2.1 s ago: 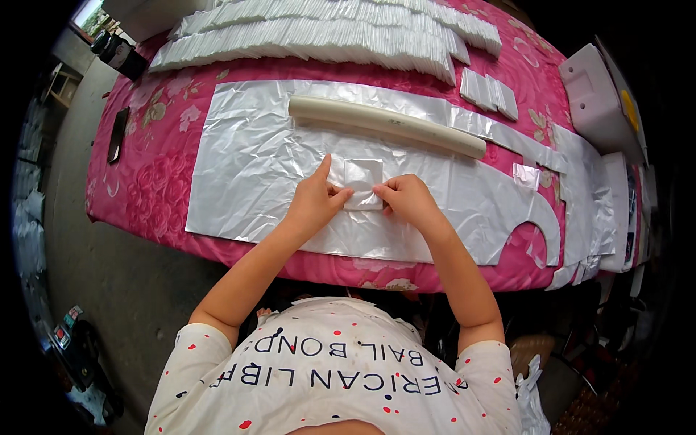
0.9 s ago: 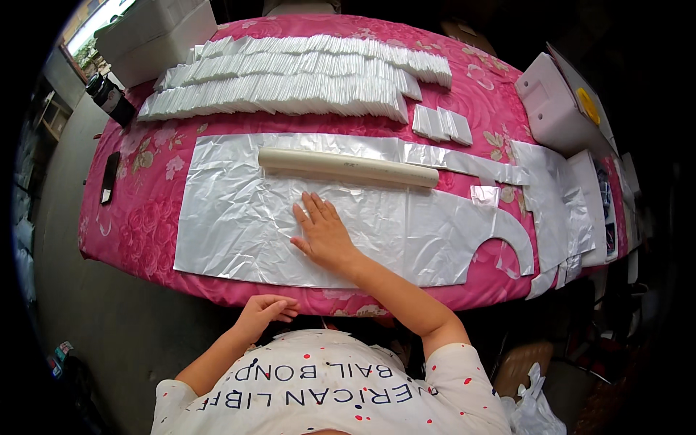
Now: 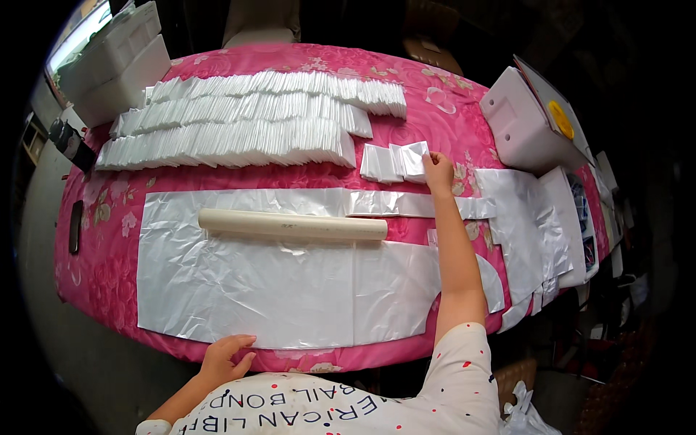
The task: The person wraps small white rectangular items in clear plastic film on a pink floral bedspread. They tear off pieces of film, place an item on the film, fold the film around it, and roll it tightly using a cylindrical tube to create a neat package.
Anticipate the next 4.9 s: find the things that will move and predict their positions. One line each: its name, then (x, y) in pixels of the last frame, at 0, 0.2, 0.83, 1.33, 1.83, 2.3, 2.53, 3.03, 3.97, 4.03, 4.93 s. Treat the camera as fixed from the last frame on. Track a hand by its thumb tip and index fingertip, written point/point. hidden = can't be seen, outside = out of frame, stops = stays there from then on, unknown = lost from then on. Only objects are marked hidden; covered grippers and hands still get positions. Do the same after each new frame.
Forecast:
cream cylindrical tube: (291, 225) (291, 225) (280, 277) (331, 292) (331, 297) (329, 296) (337, 295) (331, 295) (333, 295) (333, 295) (341, 293)
thin white plastic apron: (299, 277) (299, 277) (299, 277) (303, 260) (300, 276) (277, 269) (273, 271) (273, 271) (275, 264) (270, 267) (239, 269)
left hand: (252, 357)/(252, 340) (248, 355)/(248, 339) (300, 320)/(281, 274) (339, 345)/(343, 300) (343, 331)/(343, 298) (172, 281)/(172, 270) (193, 273)/(189, 251) (318, 305)/(317, 269) (319, 306)/(318, 269) (319, 306)/(317, 269) (307, 263)/(303, 232)
right hand: (421, 156)/(424, 155) (416, 159)/(429, 151) (336, 321)/(331, 293) (484, 277)/(491, 268) (372, 323)/(379, 317) (337, 364)/(356, 345) (326, 374)/(343, 370) (325, 361)/(345, 366) (501, 182)/(495, 169) (495, 174)/(485, 159) (295, 314)/(295, 280)

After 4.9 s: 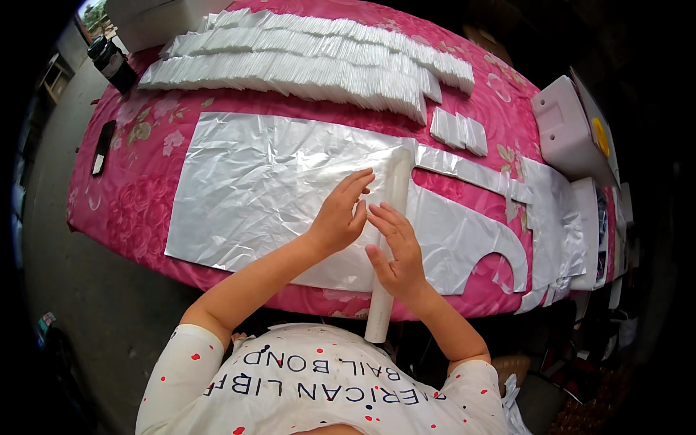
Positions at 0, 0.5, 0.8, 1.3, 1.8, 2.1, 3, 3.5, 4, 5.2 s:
cream cylindrical tube: (391, 241) (379, 240) (382, 240) (375, 237) (254, 213) (225, 208) (281, 198) (285, 271) (281, 275) (323, 235)
thin white plastic apron: (310, 196) (307, 195) (303, 193) (298, 190) (246, 201) (220, 196) (282, 173) (303, 246) (299, 251) (330, 215)
left hand: (372, 203)/(369, 173) (363, 147)/(371, 160) (372, 127)/(375, 128) (332, 127)/(346, 132) (153, 233)/(170, 222) (184, 279)/(182, 263) (251, 271)/(259, 258) (258, 321)/(272, 322) (253, 326)/(271, 325) (300, 297)/(314, 267)
right hand: (360, 251)/(365, 215) (389, 268)/(394, 235) (389, 267)/(396, 235) (369, 266)/(371, 229) (242, 264)/(226, 237) (212, 225)/(199, 200) (250, 189)/(267, 174) (364, 162)/(364, 159) (341, 195)/(341, 199) (372, 156)/(371, 161)

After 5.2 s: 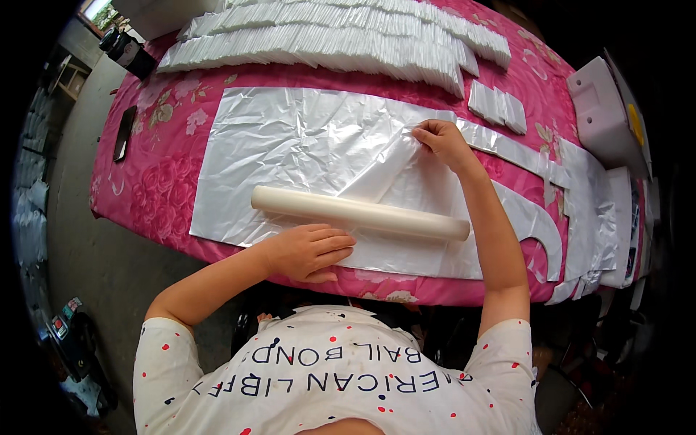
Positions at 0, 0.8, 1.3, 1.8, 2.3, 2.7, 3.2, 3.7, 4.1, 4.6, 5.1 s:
cream cylindrical tube: (361, 212) (360, 216) (450, 173) (375, 151) (375, 135) stops
thin white plastic apron: (370, 190) (370, 187) (368, 197) (362, 201) (358, 208) (357, 224) (358, 182) (363, 184) (364, 186) (359, 228) (353, 190)
left hand: (333, 277)/(350, 245) (369, 305)/(368, 253) (353, 300)/(374, 255) (351, 284)/(374, 262) (338, 293)/(353, 279) (342, 278)/(357, 235) (345, 225)/(327, 176) (356, 237)/(354, 193) (340, 211)/(356, 187) (334, 240)/(349, 216) (341, 202)/(317, 168)
right hand: (413, 131)/(413, 136) (373, 228)/(368, 196) (458, 202)/(462, 171) (390, 161)/(376, 138) (380, 246)/(357, 233) (373, 242)/(361, 230) (371, 200)/(374, 209) (371, 204)/(378, 176) (383, 197)/(368, 180) (375, 226)/(364, 219) (363, 191)/(375, 207)

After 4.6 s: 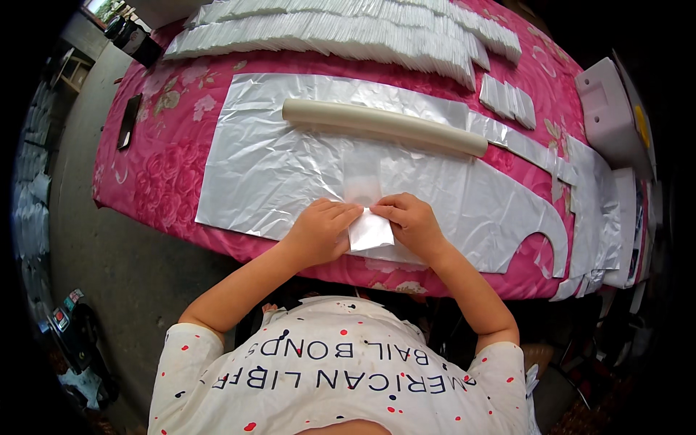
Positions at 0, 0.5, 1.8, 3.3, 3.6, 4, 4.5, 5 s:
cream cylindrical tube: (387, 123) (387, 123) (387, 123) (381, 129) (396, 171) (432, 195) (438, 197) (430, 196)
thin white plastic apron: (368, 217) (361, 180) hidden (528, 108) stops
thin white plastic apron: (335, 171) (335, 171) (335, 171) (335, 171) (335, 171) (398, 174) (420, 181) (368, 171)
left hand: (343, 229)/(359, 205) (350, 192)/(325, 156) (306, 260)/(316, 261) (349, 224)/(359, 187) (405, 223)/(404, 167) (434, 251)/(442, 207) (453, 244)/(455, 209) (255, 165)/(256, 152)
right hand: (384, 216)/(373, 208) (372, 180)/(384, 196) (318, 196)/(324, 161) (446, 164)/(450, 137) (439, 238)/(444, 209) (550, 239)/(556, 233) (492, 238)/(500, 238) (413, 285)/(436, 272)

